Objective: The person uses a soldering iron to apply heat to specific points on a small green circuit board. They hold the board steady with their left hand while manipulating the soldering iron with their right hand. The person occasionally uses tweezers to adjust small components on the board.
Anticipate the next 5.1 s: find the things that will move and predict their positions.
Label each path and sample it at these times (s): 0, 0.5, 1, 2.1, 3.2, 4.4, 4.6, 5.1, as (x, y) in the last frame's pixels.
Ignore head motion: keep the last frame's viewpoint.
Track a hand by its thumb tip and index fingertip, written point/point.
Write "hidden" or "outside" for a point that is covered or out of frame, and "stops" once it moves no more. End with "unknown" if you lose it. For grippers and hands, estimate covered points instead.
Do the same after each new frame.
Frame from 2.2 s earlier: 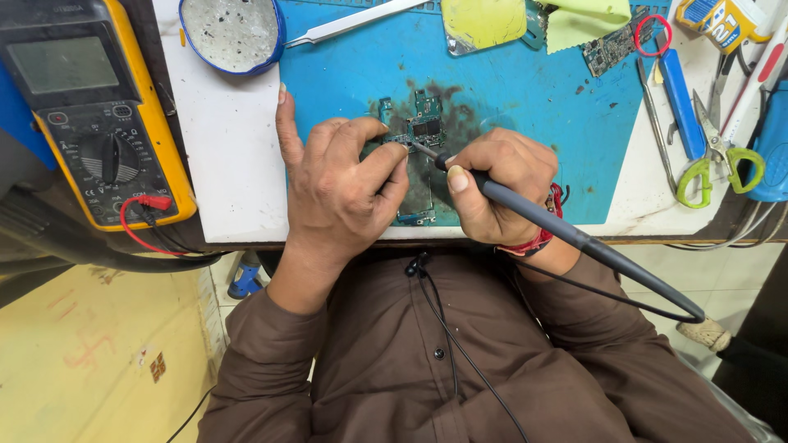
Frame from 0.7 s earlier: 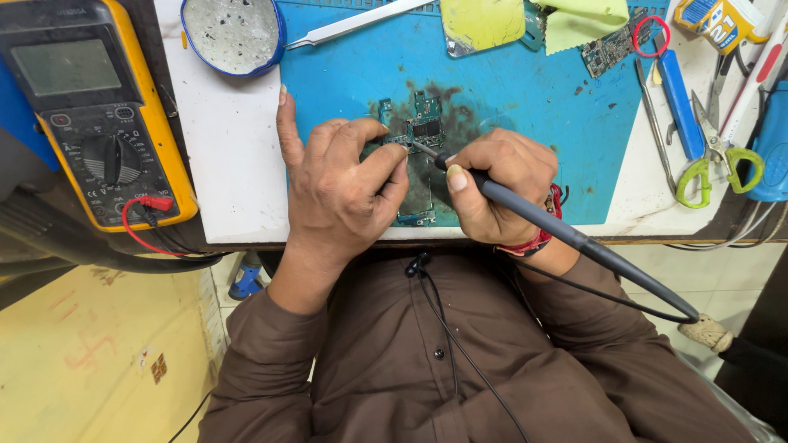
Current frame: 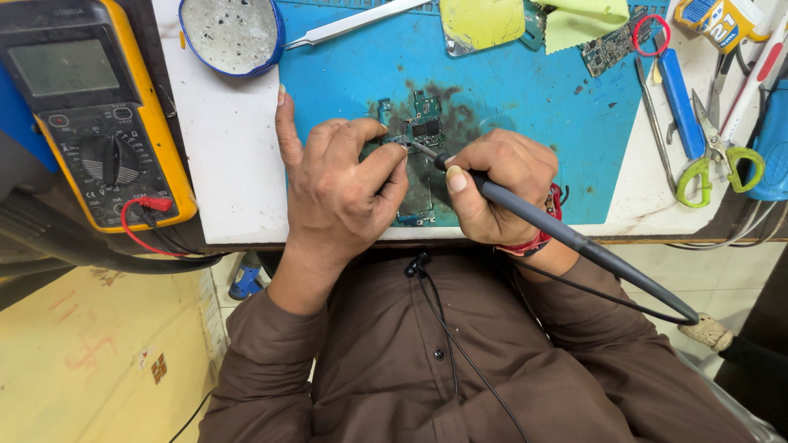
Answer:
gray soldering iron: (542, 219) (539, 213) (545, 220) (552, 205) (556, 224) (657, 225) (655, 226) (620, 228)
small green circuit board: (412, 148) (411, 142) (417, 147) (421, 134) (428, 154) (482, 148) (487, 148) (462, 150)
left hand: (399, 161)/(398, 156) (401, 153)/(395, 149) (409, 156)/(403, 154) (410, 144)/(406, 140) (417, 162)/(414, 157) (467, 161)/(465, 152) (475, 159)/(468, 148) (457, 168)/(453, 154)
right hand: (452, 165)/(463, 167) (449, 158)/(460, 160) (457, 164)/(468, 166) (462, 150)/(472, 151) (466, 168)/(476, 170) (553, 161)/(564, 157) (553, 159)/(566, 154) (521, 169)/(534, 170)

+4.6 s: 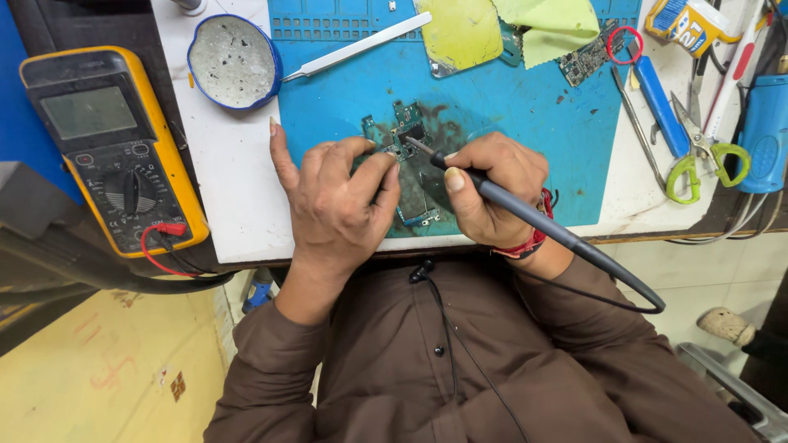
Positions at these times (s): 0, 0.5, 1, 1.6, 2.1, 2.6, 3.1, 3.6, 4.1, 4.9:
gray soldering iron: (532, 215) (502, 219) (493, 211) (488, 214) (485, 214) (489, 211) (487, 211) (492, 198) (495, 204) (483, 207)
small green circuit board: (403, 156) (380, 160) (377, 152) (375, 153) (374, 153) (376, 150) (377, 151) (377, 144) stops
left hand: (393, 166)/(385, 157) (377, 175)/(372, 163) (369, 170)/(369, 155) (369, 171)/(368, 157) (368, 172)/(367, 156) (369, 169)/(370, 154) (370, 170)/(369, 155) (368, 162)/(368, 148) (370, 160)/(369, 142) (369, 160)/(364, 147)
right hand: (445, 163)/(458, 158) (419, 173)/(432, 174) (410, 167)/(424, 166) (407, 171)/(421, 167) (406, 171)/(419, 170) (409, 167)/(420, 164) (408, 166)/(420, 163) (414, 152)/(425, 141) (414, 153)/(426, 147) (406, 155)/(418, 156)

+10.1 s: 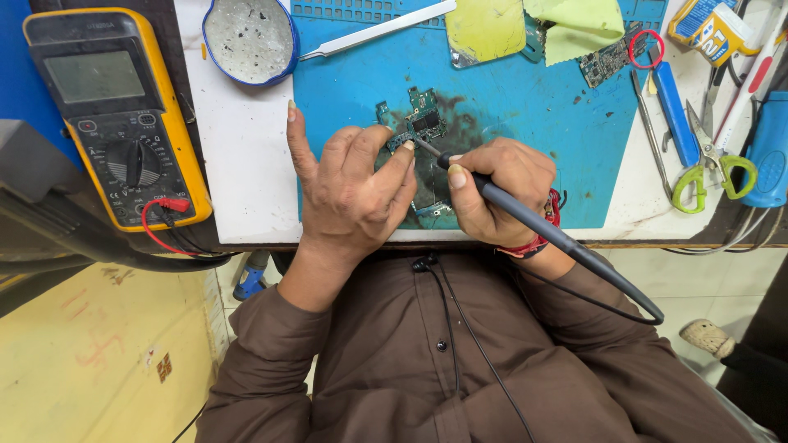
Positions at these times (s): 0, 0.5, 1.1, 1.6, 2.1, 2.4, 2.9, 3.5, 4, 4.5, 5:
gray soldering iron: (529, 219) (527, 217) (527, 220) (525, 221) (523, 220) (525, 220) (535, 192) (545, 218) (542, 211) stops
left hand: (406, 167)/(407, 147) (407, 166)/(407, 147) (407, 167)/(407, 147) (405, 167)/(406, 148) (405, 168)/(406, 149) (405, 168)/(406, 148) (390, 174)/(399, 148) (408, 175)/(387, 125) (413, 171)/(401, 156) (411, 170)/(398, 169) (410, 171)/(398, 169)
right hand: (453, 161)/(465, 164) (452, 161)/(464, 163) (452, 161)/(462, 165) (452, 162)/(464, 167) (450, 163)/(460, 166) (451, 162)/(460, 165) (489, 154)/(509, 131) (468, 171)/(473, 168) (461, 166)/(469, 168) stops

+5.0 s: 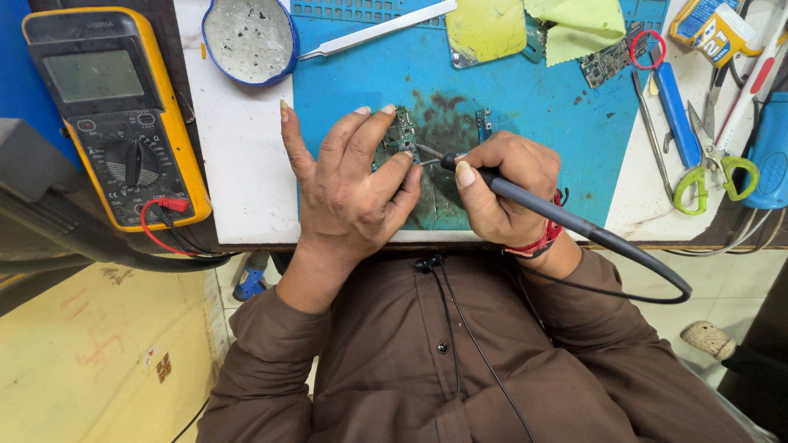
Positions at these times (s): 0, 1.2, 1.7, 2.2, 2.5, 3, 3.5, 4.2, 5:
gray soldering iron: (543, 207) (542, 209) (542, 211) (546, 210) (544, 210) (544, 211) (509, 190) (500, 227) (541, 230)
left hand: (413, 168)/(401, 167) (413, 169)/(401, 168) (414, 171)/(403, 168) (406, 178)/(404, 166) (406, 178)/(404, 166) (405, 177)/(405, 166) (406, 175)/(402, 166) (394, 171)/(397, 159) (397, 163)/(392, 152)
right hand: (462, 162)/(470, 166) (461, 162)/(472, 166) (462, 164)/(473, 168) (462, 167)/(473, 170) (460, 166)/(472, 171) (462, 167)/(473, 172) (464, 153)/(474, 127) (466, 196)/(481, 165) (459, 175)/(470, 171)

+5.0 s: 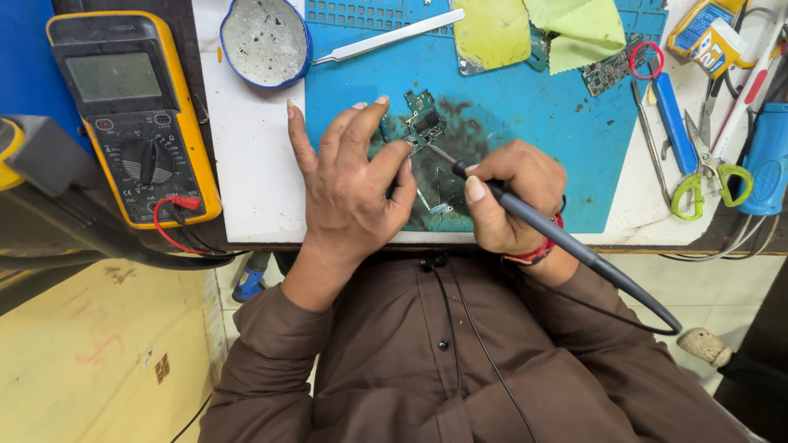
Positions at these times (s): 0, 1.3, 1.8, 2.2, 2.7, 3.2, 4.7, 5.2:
gray soldering iron: (548, 228) (532, 216) (534, 217) (536, 216) (536, 217) (537, 217) (580, 225) (560, 223)
small green circuit board: (417, 148) (414, 140) (416, 142) (416, 140) (416, 139) (416, 140) (458, 161) (429, 150)
right hand: (470, 174)/(480, 171) (454, 167)/(465, 165) (454, 167)/(465, 165) (454, 167)/(465, 165) (455, 167)/(467, 165) (456, 167)/(467, 165) (521, 172)/(529, 161) (485, 173)/(490, 172)

